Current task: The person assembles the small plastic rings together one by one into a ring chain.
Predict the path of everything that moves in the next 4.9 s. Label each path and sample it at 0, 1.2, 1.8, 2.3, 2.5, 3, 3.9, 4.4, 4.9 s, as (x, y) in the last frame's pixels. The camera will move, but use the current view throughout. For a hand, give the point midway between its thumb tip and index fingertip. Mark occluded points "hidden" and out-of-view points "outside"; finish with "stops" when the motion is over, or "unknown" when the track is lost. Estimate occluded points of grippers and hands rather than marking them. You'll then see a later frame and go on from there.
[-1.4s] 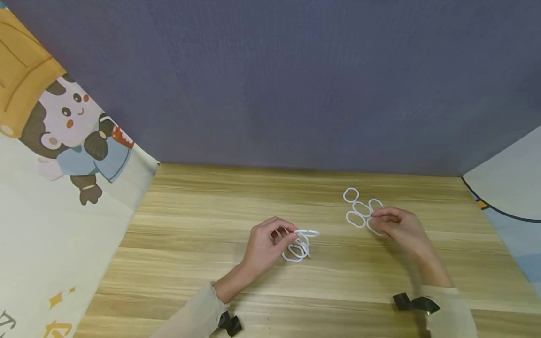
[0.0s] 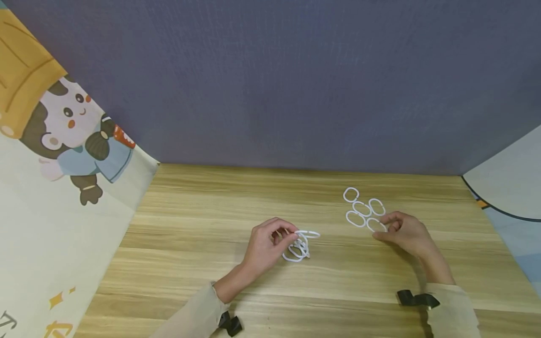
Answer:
white plastic ring chain: (298, 246) (300, 250) (301, 250) (304, 243) (302, 246) (303, 248) (299, 259) stops
white oval plastic ring: (377, 225) (380, 223) (374, 217) (362, 213) (358, 221) (345, 233) (320, 257) (322, 251) (326, 242)
left hand: (300, 236) (302, 240) (301, 239) (304, 233) (302, 235) (303, 238) (303, 251) (306, 248) (301, 248)
right hand: (382, 231) (387, 223) (388, 214) (371, 206) (366, 212) (349, 222) (325, 247) (326, 241) (336, 233)

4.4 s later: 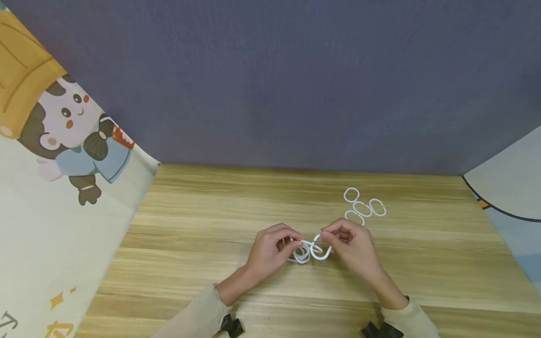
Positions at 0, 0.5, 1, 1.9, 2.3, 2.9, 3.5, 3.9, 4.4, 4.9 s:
white oval plastic ring: (321, 247) (325, 238) (323, 226) (311, 232) (309, 231) stops
left hand: (305, 245) (301, 245) (303, 242) (300, 234) stops
right hand: (326, 238) (335, 229) (337, 221) (325, 228) (325, 228) (351, 217) (358, 216) (357, 226) (357, 228) (360, 224)

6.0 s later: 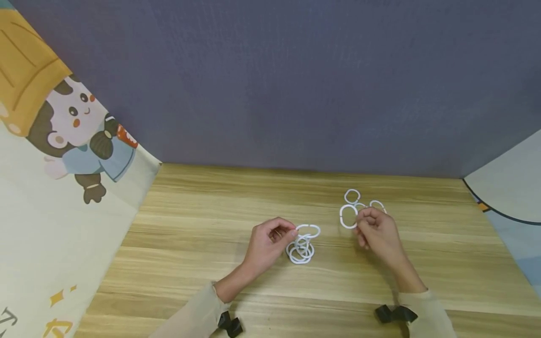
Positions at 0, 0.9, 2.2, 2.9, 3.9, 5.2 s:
white oval plastic ring: (349, 217) (326, 231) (327, 236) (330, 236) (319, 246) (314, 231)
left hand: (299, 234) (302, 237) (302, 237) (302, 237) (310, 247) (305, 235)
right hand: (361, 222) (336, 236) (338, 233) (338, 227) (327, 239) (359, 212)

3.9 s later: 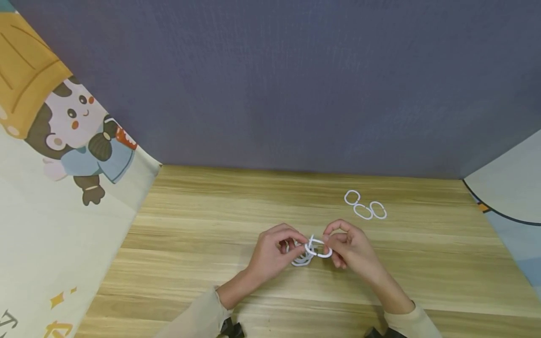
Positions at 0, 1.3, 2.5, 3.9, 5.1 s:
white oval plastic ring: (319, 248) (314, 233) stops
white oval plastic ring: (363, 212) (363, 212) (360, 217) (364, 206) (331, 229)
left hand: (310, 249) (305, 237) (302, 241) stops
right hand: (326, 240) (359, 213) (367, 224) (373, 211) (342, 236)

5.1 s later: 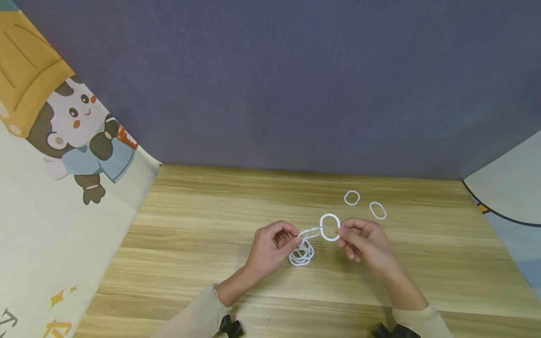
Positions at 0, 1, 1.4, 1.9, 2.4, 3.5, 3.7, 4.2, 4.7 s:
white oval plastic ring: (330, 227) (320, 237) (319, 239) (321, 238) (323, 240) (318, 247) (317, 249) (317, 247) (317, 237)
left hand: (302, 240) (302, 244) (300, 244) (297, 240) (296, 236) (307, 248) (307, 251) (308, 248) (307, 238)
right hand: (341, 235) (329, 244) (328, 246) (330, 245) (330, 238) (329, 240) (327, 242) (332, 238) (349, 216)

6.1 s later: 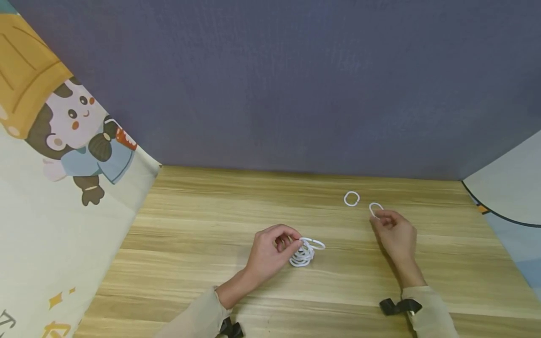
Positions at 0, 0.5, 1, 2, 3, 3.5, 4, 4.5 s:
white oval plastic ring: (313, 243) (313, 243) (313, 243) (316, 236) (315, 230) (312, 237) stops
white oval plastic ring: (377, 211) (372, 215) (372, 215) (377, 205) (367, 200) (361, 208) (347, 214) (330, 228)
right hand: (379, 217) (377, 224) (377, 224) (392, 208) (378, 201) (374, 208) (359, 214) (342, 227)

